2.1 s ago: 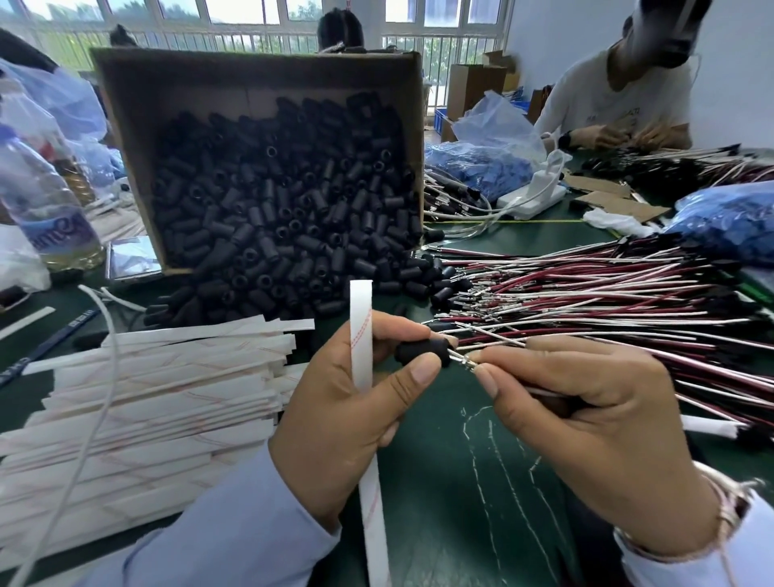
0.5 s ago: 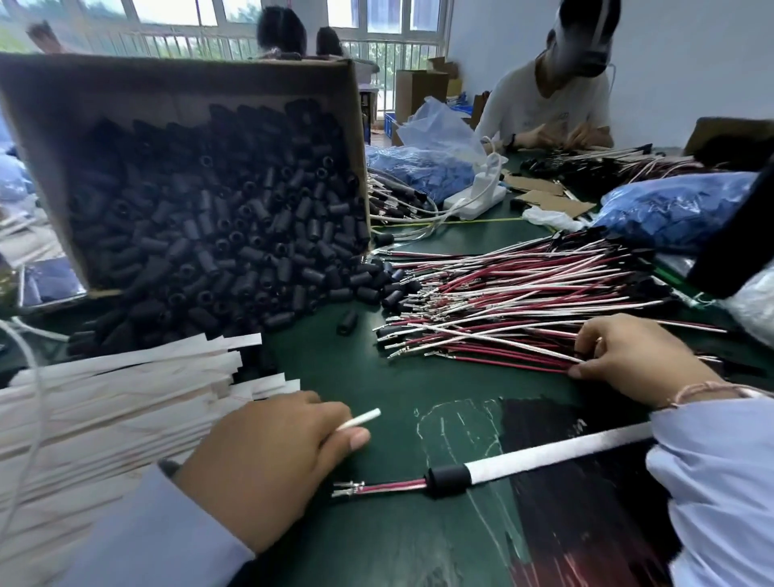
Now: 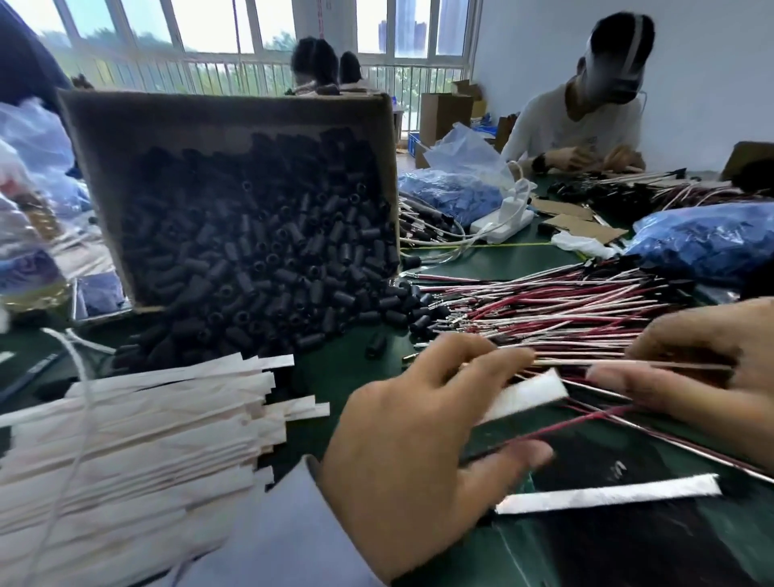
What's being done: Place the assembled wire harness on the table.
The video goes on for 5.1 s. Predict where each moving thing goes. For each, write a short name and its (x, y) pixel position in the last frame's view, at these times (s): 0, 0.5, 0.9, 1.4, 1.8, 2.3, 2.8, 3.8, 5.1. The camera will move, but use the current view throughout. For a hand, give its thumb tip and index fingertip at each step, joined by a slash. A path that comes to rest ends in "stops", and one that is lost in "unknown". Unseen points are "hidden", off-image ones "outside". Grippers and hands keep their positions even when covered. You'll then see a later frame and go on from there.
flat white sleeve: (514, 399) (438, 385) (420, 336) (403, 351) (413, 351) (431, 351) (432, 351) (312, 372) hidden
red and white wire harness: (572, 397) (498, 395) (462, 336) (463, 352) (472, 356) (467, 351) (461, 355) (487, 393) (474, 383)
left hand: (552, 443)/(540, 362) (467, 411)/(427, 462) (409, 340)/(426, 370) (423, 354)/(446, 353) (426, 350)/(448, 353) (422, 344)/(451, 349) (428, 344)/(440, 356) (475, 374)/(436, 388) (412, 345)/(422, 333)

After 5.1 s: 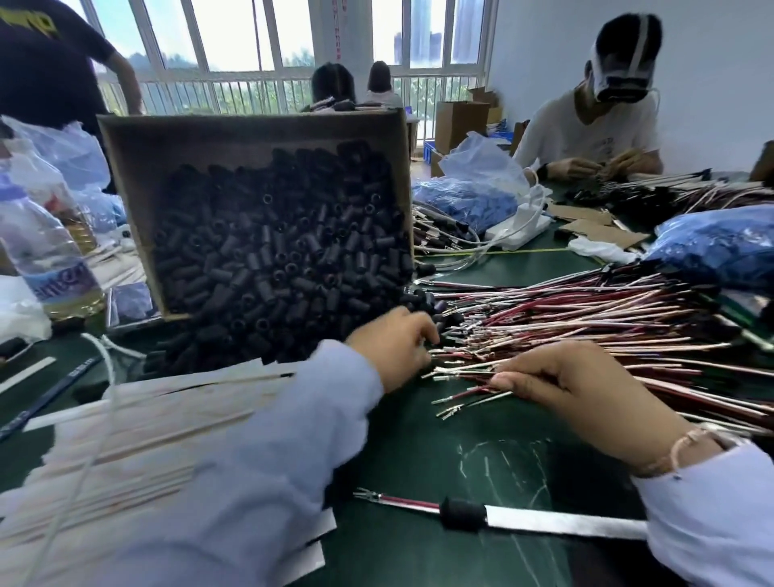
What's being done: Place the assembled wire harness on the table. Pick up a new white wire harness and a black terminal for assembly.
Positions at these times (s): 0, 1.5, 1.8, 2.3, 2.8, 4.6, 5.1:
flat white sleeve: hidden (689, 448) (663, 451) (637, 458) (642, 495) (528, 513) (528, 513)
red and white wire harness: (486, 389) (474, 351) (458, 360) (511, 416) (434, 414) (532, 506) (532, 506)
black cylindrical terminal cap: hidden (440, 342) (427, 351) (442, 381) (476, 423) (481, 505) (481, 505)
red and white wire harness: hidden hidden hidden hidden hidden (512, 385) (494, 423)
left hand: (426, 351)/(435, 339) (431, 352)/(440, 331) (416, 357)/(429, 337) (436, 378)/(443, 365) (494, 448)/(465, 414) unknown
right hand: (493, 381)/(485, 397) (497, 360)/(477, 339) (475, 371)/(455, 353) (451, 398)/(435, 377) (446, 446)/(441, 395) (478, 381)/(471, 389) (416, 423)/(408, 416)

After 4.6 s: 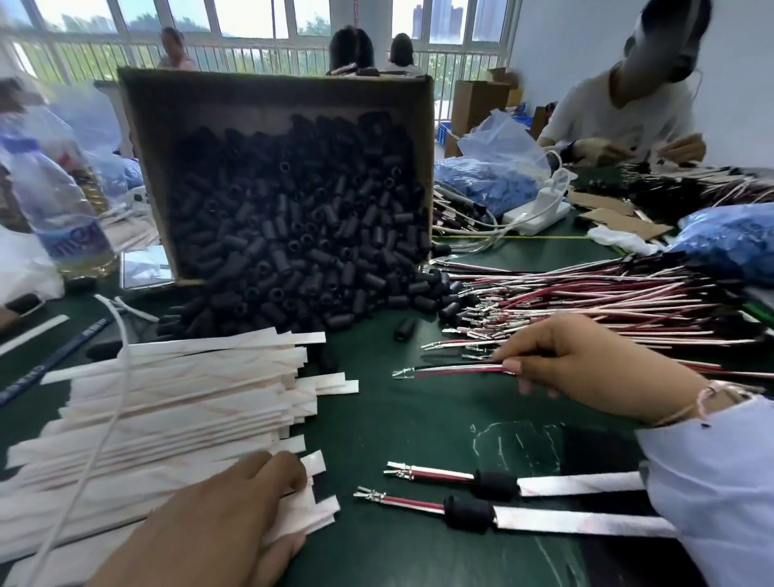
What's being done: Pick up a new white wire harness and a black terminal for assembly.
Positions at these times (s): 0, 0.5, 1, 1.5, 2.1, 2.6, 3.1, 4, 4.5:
red and white wire harness: (532, 367) (514, 403) (467, 344) (518, 316) (526, 309) (499, 396) (537, 355) (474, 369) (509, 330)
flat white sleeve: hidden hidden (408, 309) (448, 297) (455, 312) (475, 396) (451, 349) (718, 444) (740, 436)
flat white sleeve: hidden hidden hidden (431, 290) (417, 300) (457, 382) (429, 327) (400, 289) (410, 271)
right hand: (496, 361)/(488, 369) (434, 399)/(424, 392) (465, 352)/(459, 346) (530, 319)/(514, 318) (537, 331)/(533, 290) (475, 396)/(438, 328) (555, 372)/(548, 360) (469, 359)/(471, 370) (515, 322)/(497, 334)

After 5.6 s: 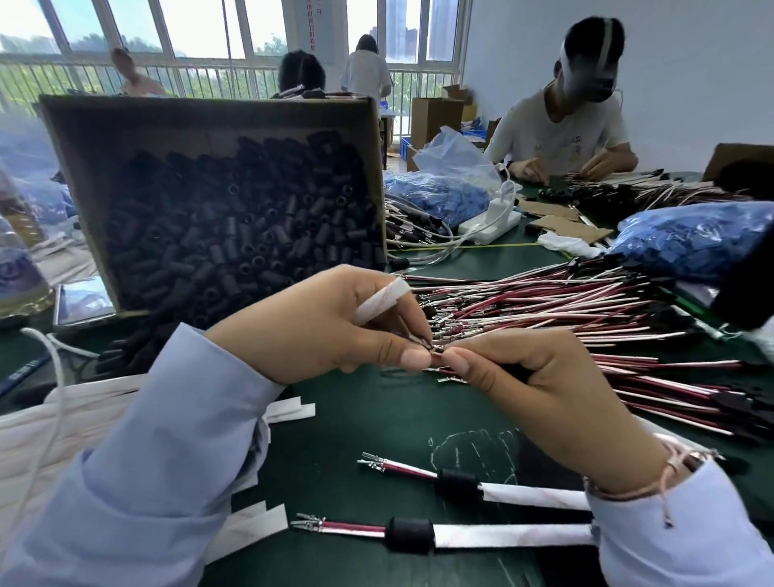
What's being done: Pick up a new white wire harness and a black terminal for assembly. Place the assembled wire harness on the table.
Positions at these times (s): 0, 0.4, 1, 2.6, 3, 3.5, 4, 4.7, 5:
red and white wire harness: (443, 353) (455, 343) (448, 346) (465, 479) stops
flat white sleeve: (665, 436) (702, 437) (681, 436) (515, 487) stops
black cylindrical terminal cap: (414, 344) (409, 331) (423, 349) (408, 473) stops
red and white wire harness: hidden hidden hidden (601, 365) (624, 369) (592, 279) (440, 381) (460, 323) (473, 321)
flat white sleeve: (380, 301) (374, 289) (395, 300) (282, 346) (360, 238) (494, 420) (294, 395) (366, 313) (364, 308)
flat white sleeve: (383, 297) (378, 285) (399, 297) (284, 346) (363, 232) (489, 412) (290, 394) (338, 315) (327, 308)
left hand: (434, 362)/(431, 343) (430, 351)/(423, 328) (453, 339)/(431, 342) (350, 239)/(346, 258) (358, 235)/(372, 277) (530, 457)/(465, 435) (286, 403)/(283, 434) (366, 320)/(395, 317) (357, 311)/(388, 316)
right hand: (446, 356)/(427, 339) (475, 353)/(457, 344) (456, 352)/(433, 347) (586, 376)/(579, 347) (608, 380)/(644, 371) (581, 306)/(598, 305) (430, 383)/(426, 397) (467, 343)/(459, 321) (487, 343)/(470, 320)

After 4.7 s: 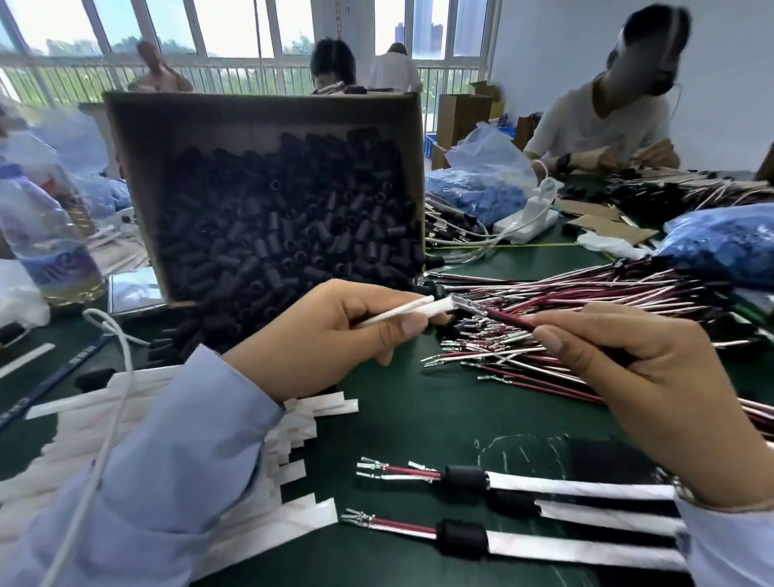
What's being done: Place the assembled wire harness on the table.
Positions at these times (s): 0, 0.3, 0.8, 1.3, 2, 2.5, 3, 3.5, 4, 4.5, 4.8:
red and white wire harness: (526, 323) (546, 321) (535, 336) (510, 359) (519, 405) (469, 394) (461, 343) (475, 363) (514, 333) (507, 337) (509, 343)
flat white sleeve: (426, 310) (427, 304) (439, 313) (420, 347) (477, 397) (561, 419) (668, 447) (710, 468) (769, 456) (762, 453) (758, 453)
flat white sleeve: (397, 311) (388, 304) (400, 309) (394, 346) (474, 388) (438, 381) (392, 297) (380, 294) (353, 373) (355, 383) (363, 383)
left hand: (426, 318)/(454, 315) (419, 308)/(449, 314) (431, 313)/(442, 332) (452, 348)/(475, 337) (481, 382)/(462, 393) (434, 390)/(415, 423) (425, 298)/(398, 332) (351, 314)/(344, 285) (449, 322)/(457, 325) (444, 316)/(458, 338) (457, 313)/(468, 335)
right hand: (533, 344)/(526, 321) (559, 345)/(542, 321) (544, 355)/(530, 331) (514, 366)/(496, 352) (496, 427)/(497, 408) (453, 413)/(433, 376) (464, 342)/(451, 351) (473, 363)/(460, 366) (516, 350)/(493, 322) (517, 350)/(490, 327) (514, 352)/(486, 336)

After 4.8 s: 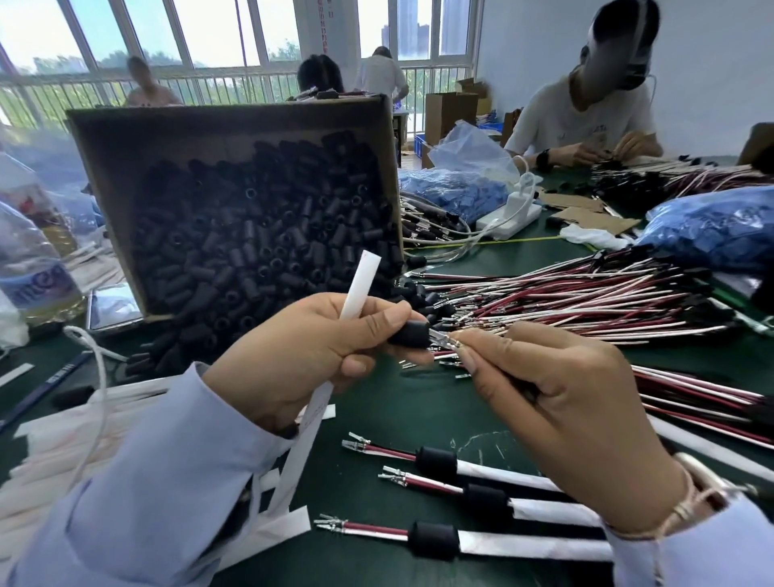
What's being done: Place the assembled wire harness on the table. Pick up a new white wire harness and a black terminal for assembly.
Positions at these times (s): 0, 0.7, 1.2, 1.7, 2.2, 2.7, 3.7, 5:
red and white wire harness: (455, 344) (436, 348) (463, 407) (504, 382) (509, 495) stops
flat white sleeve: (695, 443) (686, 461) (658, 472) (613, 481) (573, 488) stops
black cylindrical terminal cap: (409, 334) (398, 334) (426, 390) (491, 375) (433, 498) stops
flat white sleeve: (322, 390) (353, 292) (406, 346) (393, 332) (390, 359) (482, 414) (439, 312) (270, 348)
red and white wire harness: hidden hidden hidden hidden (591, 390) (615, 370) (489, 327) (489, 361)
left hand: (411, 315)/(429, 336) (411, 294)/(422, 339) (448, 403)/(440, 380) (445, 336)/(384, 366) (431, 379)/(403, 374) (524, 436)/(508, 394) (442, 305)/(437, 339) (438, 329)/(407, 344)
right hand: (470, 351)/(446, 336) (460, 365)/(432, 316) (423, 431)/(420, 390) (455, 385)/(461, 383) (574, 397)/(594, 392) (593, 364)/(607, 372) (503, 327)/(481, 313) (503, 383)/(490, 384)

